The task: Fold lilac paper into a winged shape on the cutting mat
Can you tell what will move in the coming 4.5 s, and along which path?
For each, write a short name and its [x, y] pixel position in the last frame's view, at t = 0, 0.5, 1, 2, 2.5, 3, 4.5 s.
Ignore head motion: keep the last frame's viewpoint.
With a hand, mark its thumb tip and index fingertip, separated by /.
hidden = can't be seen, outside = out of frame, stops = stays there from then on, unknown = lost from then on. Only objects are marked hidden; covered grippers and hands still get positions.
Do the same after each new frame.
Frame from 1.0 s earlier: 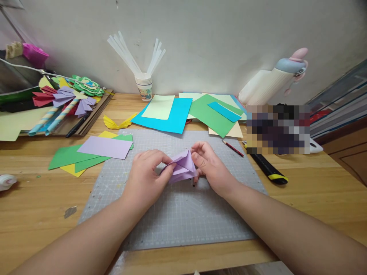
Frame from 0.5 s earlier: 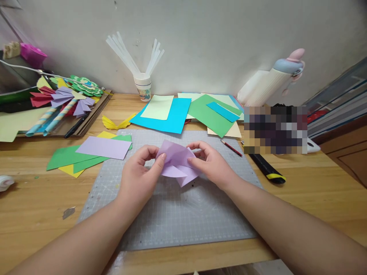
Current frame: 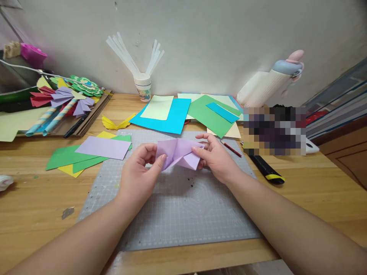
creased lilac origami paper: [179, 154] [174, 155] [174, 171] [171, 184] [171, 180] [170, 170] [174, 169]
left hand: [165, 154]/[162, 151] [154, 158]/[155, 136] [156, 187]/[175, 179] [157, 211]/[169, 200] [163, 197]/[168, 198] [165, 176]/[150, 187] [163, 174]/[162, 166]
right hand: [191, 148]/[194, 139] [193, 156]/[191, 139] [193, 162]/[187, 140] [191, 196]/[177, 190] [187, 188]/[178, 189] [181, 176]/[174, 158] [180, 201]/[173, 188]

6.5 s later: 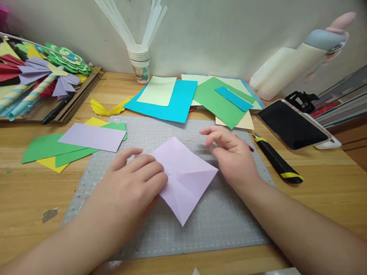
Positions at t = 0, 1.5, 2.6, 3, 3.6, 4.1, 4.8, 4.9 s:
creased lilac origami paper: [178, 176] [175, 160] [176, 160] [176, 160] [175, 161] [171, 162] [176, 174] [177, 173]
left hand: [153, 183]/[165, 186] [163, 167]/[149, 177] [168, 168]/[162, 163] [165, 167]/[163, 163] [154, 183]/[148, 177] [160, 191]/[167, 194] [163, 195]/[167, 199] [162, 196]/[168, 197]
right hand: [214, 150]/[211, 150] [186, 196]/[175, 181] [193, 202]/[179, 179] [188, 200]/[176, 179] [192, 201]/[179, 179] [191, 178]/[182, 175] [198, 184]/[184, 183] [196, 184]/[183, 184]

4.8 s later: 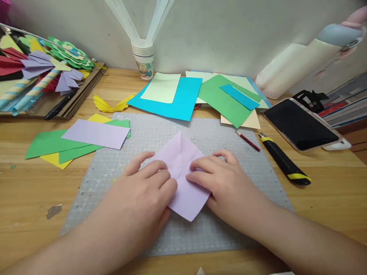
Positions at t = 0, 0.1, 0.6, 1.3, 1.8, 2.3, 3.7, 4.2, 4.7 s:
creased lilac origami paper: [181, 173] [181, 171] [177, 161] [179, 166] [180, 165] [182, 166] [175, 162] [181, 163] [178, 172]
left hand: [168, 194]/[171, 198] [166, 195]/[173, 196] [171, 181]/[169, 188] [170, 174]/[154, 186] [171, 174]/[156, 185] [171, 176]/[156, 186] [161, 184]/[167, 189] [152, 173]/[164, 172] [155, 183]/[159, 187]
right hand: [202, 183]/[188, 182] [200, 183]/[187, 182] [196, 180]/[183, 160] [193, 168]/[186, 142] [187, 206]/[179, 189] [187, 206]/[178, 187] [202, 177]/[189, 161] [212, 154]/[209, 159] [197, 181]/[185, 170]

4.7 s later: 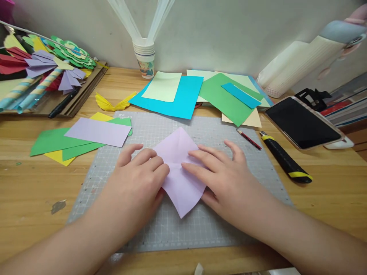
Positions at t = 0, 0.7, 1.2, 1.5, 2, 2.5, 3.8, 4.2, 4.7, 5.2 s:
creased lilac origami paper: [179, 170] [178, 158] [179, 157] [180, 157] [180, 157] [183, 167] [180, 160] [181, 161] stops
left hand: [156, 180]/[161, 184] [166, 177]/[166, 183] [170, 167]/[155, 176] [171, 165]/[156, 175] [169, 164]/[155, 176] [162, 184]/[164, 189] [166, 162]/[165, 147] [167, 164]/[171, 148] stops
right hand: [198, 179]/[186, 168] [195, 172]/[189, 177] [193, 185]/[182, 174] [188, 192]/[178, 176] [186, 196]/[175, 178] [188, 208]/[182, 200] [191, 191]/[184, 175] [200, 166]/[202, 148] [197, 166]/[191, 152] [191, 190]/[183, 180]

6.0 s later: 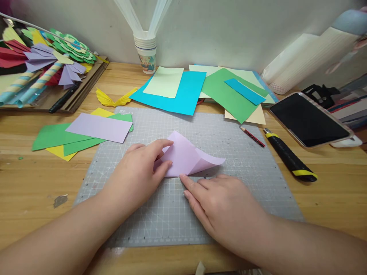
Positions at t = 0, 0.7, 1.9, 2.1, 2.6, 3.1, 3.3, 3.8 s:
creased lilac origami paper: [183, 158] [185, 158] [185, 158] [183, 156] [187, 176] [174, 153] [174, 161] [177, 167]
left hand: [168, 161]/[170, 146] [168, 161]/[171, 146] [169, 160]/[171, 146] [168, 156]/[172, 140] [155, 126]/[160, 129] [158, 139]/[164, 132] [160, 142]/[167, 138] [167, 151]/[176, 146]
right hand: [189, 193]/[181, 178] [186, 195]/[178, 180] [190, 194]/[182, 179] [207, 180]/[197, 176] [213, 137]/[209, 127] [203, 145]/[197, 137] [194, 158]/[186, 140] [182, 188]/[187, 131]

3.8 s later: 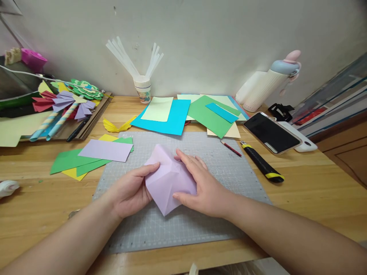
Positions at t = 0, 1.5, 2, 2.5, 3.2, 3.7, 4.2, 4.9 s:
creased lilac origami paper: [170, 178] [179, 172] [181, 182] [175, 191] [174, 192] [172, 189] [172, 176] [169, 177]
left hand: [162, 166]/[169, 162] [160, 158]/[164, 149] [157, 157]/[170, 155] [161, 175]/[173, 166] [160, 175]/[173, 161] [164, 172]/[172, 159] [170, 174]/[172, 159] [165, 170]/[165, 156]
right hand: [175, 195]/[175, 150] [194, 163]/[182, 158] [190, 164]/[178, 158] [187, 163]/[179, 153] [185, 166]/[179, 154] [185, 194]/[172, 156] [181, 183]/[180, 159] [180, 182]/[177, 162]

